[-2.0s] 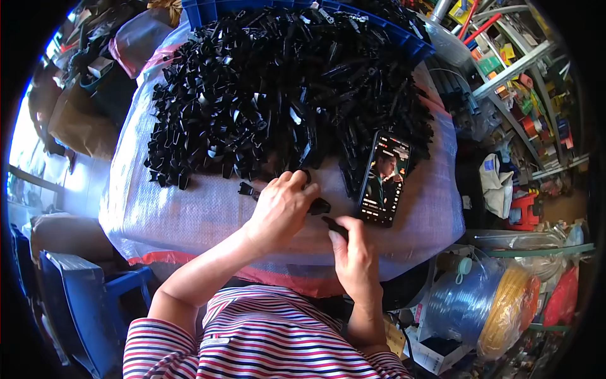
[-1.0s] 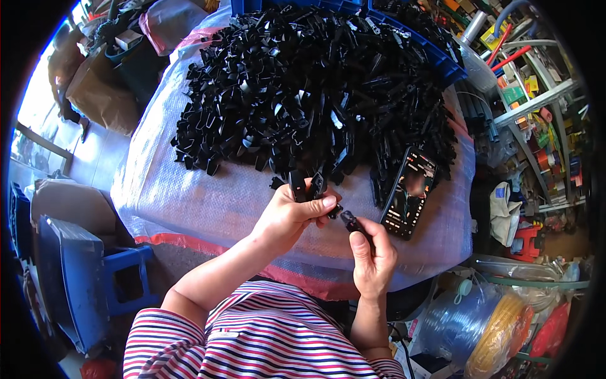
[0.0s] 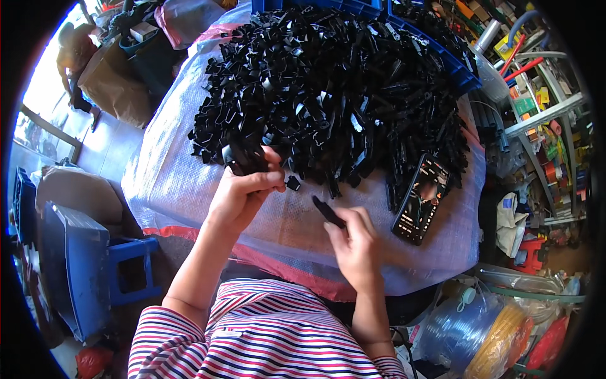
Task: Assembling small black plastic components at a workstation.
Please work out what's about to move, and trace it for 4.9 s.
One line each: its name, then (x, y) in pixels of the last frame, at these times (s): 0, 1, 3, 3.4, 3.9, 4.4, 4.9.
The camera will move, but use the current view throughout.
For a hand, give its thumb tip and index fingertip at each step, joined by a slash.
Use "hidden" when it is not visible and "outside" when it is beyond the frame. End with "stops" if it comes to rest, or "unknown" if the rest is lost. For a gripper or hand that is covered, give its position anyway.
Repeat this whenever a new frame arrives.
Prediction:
bunch of black plastic parts: (244, 158) (320, 189) (283, 191) (287, 115) hidden hidden hidden
long black plastic part: (329, 212) (356, 224) hidden hidden hidden hidden hidden
long black plastic part: hidden hidden hidden hidden (357, 194) (351, 208) (345, 216)
left hand: (273, 174)/(272, 159) (339, 206)/(342, 197) (290, 183)/(300, 172) (291, 91)/(307, 92) outside (304, 189)/(313, 176) (299, 185)/(303, 178)
right hand: (331, 225)/(339, 214) (338, 222)/(352, 203) (373, 203)/(387, 198) (346, 200)/(352, 196) (352, 198)/(359, 187) (346, 212)/(357, 204) (338, 223)/(348, 211)

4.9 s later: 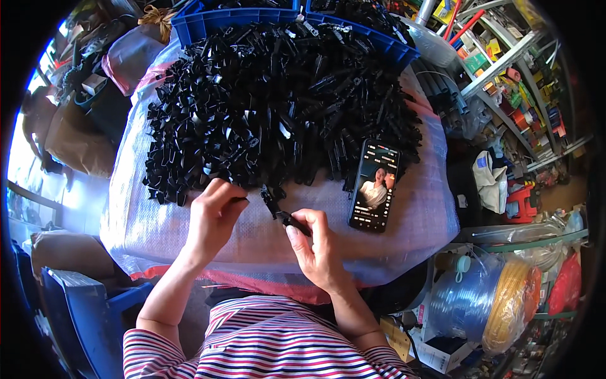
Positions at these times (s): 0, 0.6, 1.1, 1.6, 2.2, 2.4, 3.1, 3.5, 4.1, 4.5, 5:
long black plastic part: (294, 223) (290, 225) (294, 224) (281, 227) (212, 196) (219, 200) (246, 214) (244, 209) (242, 227) (217, 223) (230, 227)
long black plastic part: hidden hidden hidden hidden (283, 219) (315, 233) (299, 221) (300, 226) (281, 223) (259, 222) (298, 221)
left hand: (245, 204)/(246, 197) (263, 214)/(271, 211) (267, 206)/(275, 205) (267, 216)/(273, 215) (233, 187)/(241, 187) (275, 196)/(273, 181) (279, 216)/(284, 205) (272, 204)/(275, 206) (270, 213)/(267, 213) (243, 213)/(254, 202) (253, 222)/(266, 211)
right hand: (288, 231)/(296, 217) (283, 231)/(292, 213) (297, 230)/(299, 220) (285, 229)/(288, 228) (286, 229)/(290, 213) (311, 239)/(318, 229) (285, 224)/(293, 209) (301, 233)/(304, 220) (286, 225)/(289, 226) (252, 229)/(263, 221) (296, 223)/(303, 213)

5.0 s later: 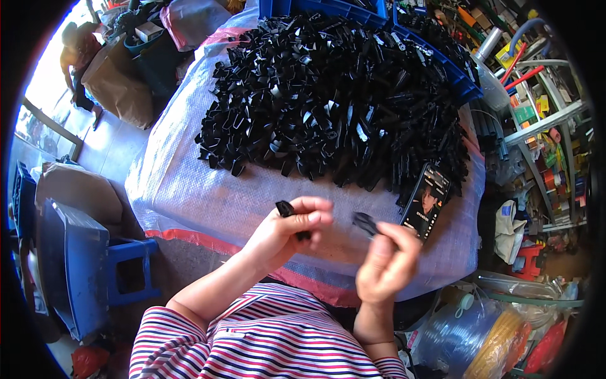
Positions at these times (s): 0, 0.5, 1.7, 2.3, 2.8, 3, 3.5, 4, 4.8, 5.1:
long black plastic part: (287, 211) (267, 198) (304, 183) (275, 179) (282, 183) (288, 189) (294, 188) (303, 182) (296, 203) (268, 174)
long black plastic part: (366, 225) (275, 184) hidden hidden hidden hidden hidden hidden hidden hidden
long black plastic part: hidden hidden (348, 221) (329, 208) (333, 205) (334, 207) (336, 222) (367, 223) (334, 216) hidden
small black plastic clip: hidden hidden (323, 198) (323, 198) (307, 198) (312, 202) (326, 207) (334, 201) hidden hidden
left hand: (314, 213)/(326, 205) (295, 197)/(301, 196) (289, 186)/(313, 168) (283, 180)/(302, 160) (302, 189)/(312, 167) (306, 195)/(311, 179) (324, 192)/(331, 192) (331, 189)/(333, 190) (331, 209)/(332, 204) (276, 171)/(285, 162)
right hand: (364, 226)/(373, 218) (348, 210)/(348, 191) (338, 223)/(348, 213) (319, 216)/(330, 197) (315, 208)/(331, 183) (318, 214)/(333, 188) (321, 218)/(337, 198) (361, 227)/(365, 213) (336, 218)/(336, 221) (353, 183)/(353, 170)

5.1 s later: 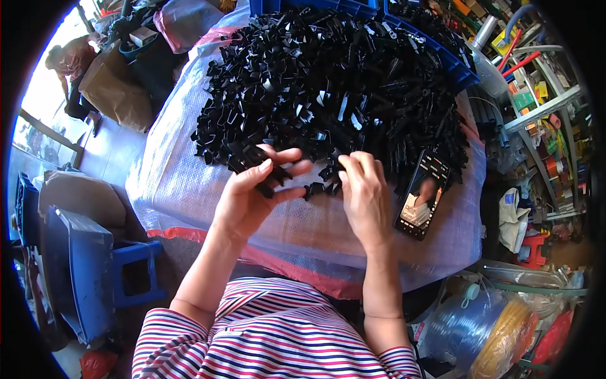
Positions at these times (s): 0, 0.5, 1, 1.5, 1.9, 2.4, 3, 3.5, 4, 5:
long black plastic part: (258, 167) (308, 201) (294, 181) (299, 183) (300, 196) (271, 175) hidden hidden hidden hidden
long black plastic part: hidden (355, 215) (346, 215) (346, 216) (342, 215) hidden hidden hidden hidden hidden
long black plastic part: hidden hidden hidden hidden hidden hidden hidden (358, 186) (349, 218) (345, 228)
left hand: (266, 163)/(275, 153) (301, 205)/(307, 187) (320, 183)/(322, 182) (327, 188)/(326, 183) (329, 198)/(326, 195) (274, 158)/(288, 156) outside (324, 209)/(328, 198) (325, 218)/(324, 207) (333, 206)/(341, 210)
right hand: (345, 172)/(345, 159) (347, 220)/(364, 215) (341, 219)/(353, 203) (350, 224)/(351, 215) (344, 220)/(346, 217) (331, 190)/(330, 171) (338, 190)/(338, 182) (350, 190)/(362, 176) (343, 226)/(354, 208) (323, 227)/(345, 215)

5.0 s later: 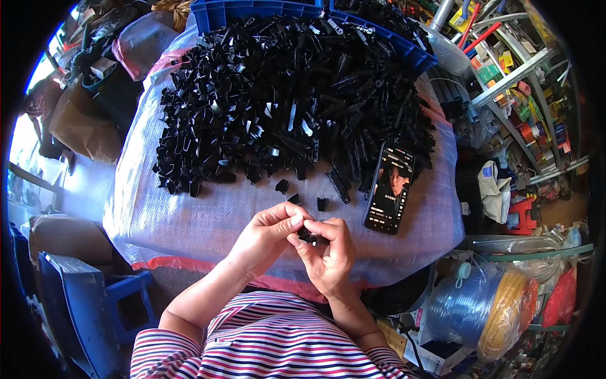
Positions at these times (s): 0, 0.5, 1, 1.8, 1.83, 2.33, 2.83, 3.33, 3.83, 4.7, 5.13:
long black plastic part: (312, 236) (316, 224) (296, 223) (295, 198) (295, 198) (257, 182) (258, 187) (261, 216) (236, 189) (265, 199) (250, 196)
long black plastic part: (339, 187) (339, 187) (339, 187) (328, 184) (329, 184) (335, 208) (314, 216) (294, 221) hidden hidden hidden
long black plastic part: hidden hidden hidden hidden hidden hidden (334, 179) (334, 179) (328, 191) (316, 217) (304, 223)
small black plastic clip: (282, 187) (282, 187) (282, 187) (286, 196) (286, 196) (288, 201) (291, 205) hidden hidden hidden hidden
left hand: (296, 217)/(305, 219) (292, 201)/(300, 204) (287, 212)/(287, 210) (272, 197)/(288, 173) (274, 198)/(289, 175) (283, 187)/(286, 185) (285, 193)/(287, 195) (284, 211)/(282, 210) (265, 198)/(261, 190) (290, 206)/(293, 200) (282, 200)/(285, 195)
right hand: (289, 239)/(308, 224) (317, 233)/(320, 220) (299, 226)/(302, 227) (329, 189)/(336, 181) (329, 189)/(337, 182) (338, 212)/(344, 194) (320, 221)/(321, 218) (302, 218)/(305, 222) (326, 182)/(334, 173) (309, 220)/(318, 208) (299, 230)/(304, 215)

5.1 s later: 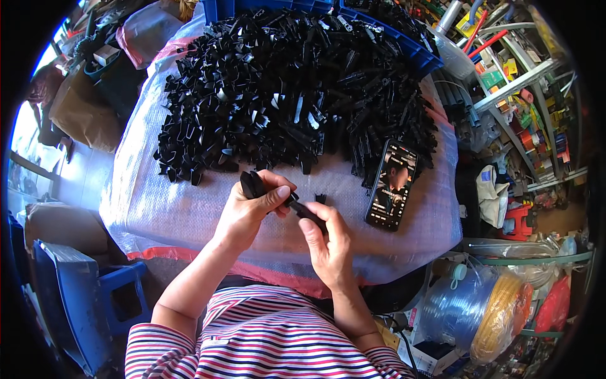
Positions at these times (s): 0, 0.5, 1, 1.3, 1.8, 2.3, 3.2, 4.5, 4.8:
long black plastic part: (254, 186) (260, 185) (275, 206) (234, 194) (253, 182) (321, 213) (271, 180) (250, 119) hidden
long black plastic part: (308, 215) (310, 215) (307, 214) (265, 189) hidden hidden hidden hidden hidden
long black plastic part: hidden hidden hidden hidden (334, 167) (366, 204) (332, 216) hidden hidden
small black plastic clip: (321, 199) (321, 199) (321, 199) (321, 199) (321, 199) (314, 200) (302, 202) hidden hidden
left hand: (286, 191)/(289, 186) (289, 190)/(290, 189) (299, 203)/(297, 199) (256, 184)/(265, 178) (277, 182)/(274, 178) (317, 214)/(324, 199) (297, 190)/(295, 186) (262, 102)/(270, 106) outside
right hand: (302, 223)/(308, 208) (316, 220)/(318, 214) (310, 216)/(312, 216) (290, 177)/(299, 170) (323, 169)/(342, 161) (352, 208)/(356, 198) (323, 223)/(328, 210) (324, 182)/(337, 159) (316, 194)/(320, 171)

